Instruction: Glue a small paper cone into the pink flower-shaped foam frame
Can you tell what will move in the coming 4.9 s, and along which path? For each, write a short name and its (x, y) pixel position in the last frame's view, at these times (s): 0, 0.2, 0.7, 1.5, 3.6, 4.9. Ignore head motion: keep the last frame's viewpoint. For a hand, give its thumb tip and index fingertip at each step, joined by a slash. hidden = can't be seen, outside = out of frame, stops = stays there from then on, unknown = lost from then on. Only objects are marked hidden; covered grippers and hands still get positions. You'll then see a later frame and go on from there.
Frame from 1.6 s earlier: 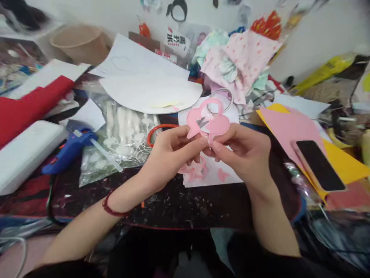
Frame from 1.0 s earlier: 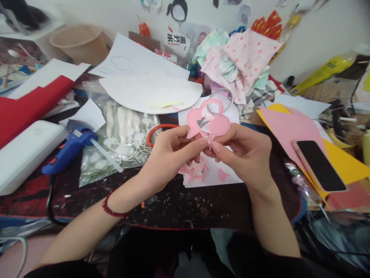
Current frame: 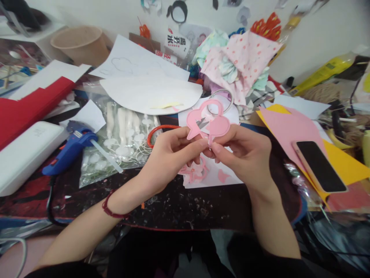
pink flower-shaped frame: (209, 122) (208, 121) (215, 125) (113, 95) (115, 101) (114, 103)
blue hot glue gun: (72, 147) (72, 147) (72, 147) (51, 148) (46, 179) (52, 177)
left hand: (210, 140)/(199, 151) (209, 138)/(201, 150) (150, 163)/(154, 149) (69, 160)/(58, 153) (60, 195)/(82, 178) (66, 196)/(81, 172)
right hand: (209, 146)/(214, 153) (211, 144)/(215, 149) (216, 139)/(217, 142) (127, 122)/(133, 118) (125, 120)/(120, 118) (123, 121)/(120, 121)

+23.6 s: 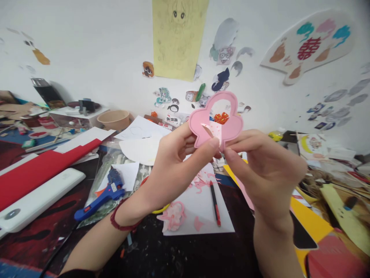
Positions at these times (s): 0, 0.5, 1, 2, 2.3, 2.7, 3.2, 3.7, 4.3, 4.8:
left hand: (225, 144)/(222, 153) (225, 143)/(222, 152) (227, 143)/(223, 152) (222, 141)/(223, 152) (221, 140)/(223, 152) (222, 141)/(224, 152) (219, 138)/(219, 150) (228, 145)/(223, 151) stops
right hand: (223, 153)/(225, 153) (225, 151)/(227, 156) (226, 151)/(228, 156) (228, 149)/(230, 156) (228, 149)/(230, 156) (227, 150)/(230, 156) (230, 146)/(225, 147) (226, 151)/(225, 146) (218, 157)/(223, 151) (218, 154)/(221, 152)

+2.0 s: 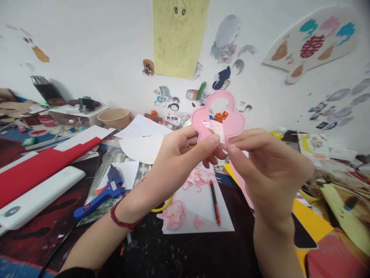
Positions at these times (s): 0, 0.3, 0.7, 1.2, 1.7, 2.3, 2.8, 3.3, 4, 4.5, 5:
pink flower-shaped frame: (218, 119) (218, 118) (219, 118) (215, 121) (219, 119) (222, 121) (222, 122) (222, 124) (223, 125) (219, 123) (215, 124)
left hand: (223, 139)/(225, 150) (223, 138)/(225, 151) (224, 139)/(225, 150) (221, 136)/(220, 149) (229, 143)/(224, 149) (227, 142)/(222, 151) (230, 143)/(221, 151) (227, 144)/(221, 151) (227, 144)/(220, 152) (229, 145)/(220, 152) (224, 140)/(218, 149)
right hand: (229, 147)/(232, 154) (229, 147)/(232, 155) (228, 148)/(231, 154) (231, 144)/(227, 145) (228, 149)/(226, 144) (219, 155)/(224, 150) (219, 152)/(222, 150) (220, 152)/(220, 148) (217, 156)/(220, 146) (218, 154)/(221, 152) (217, 154)/(217, 149)

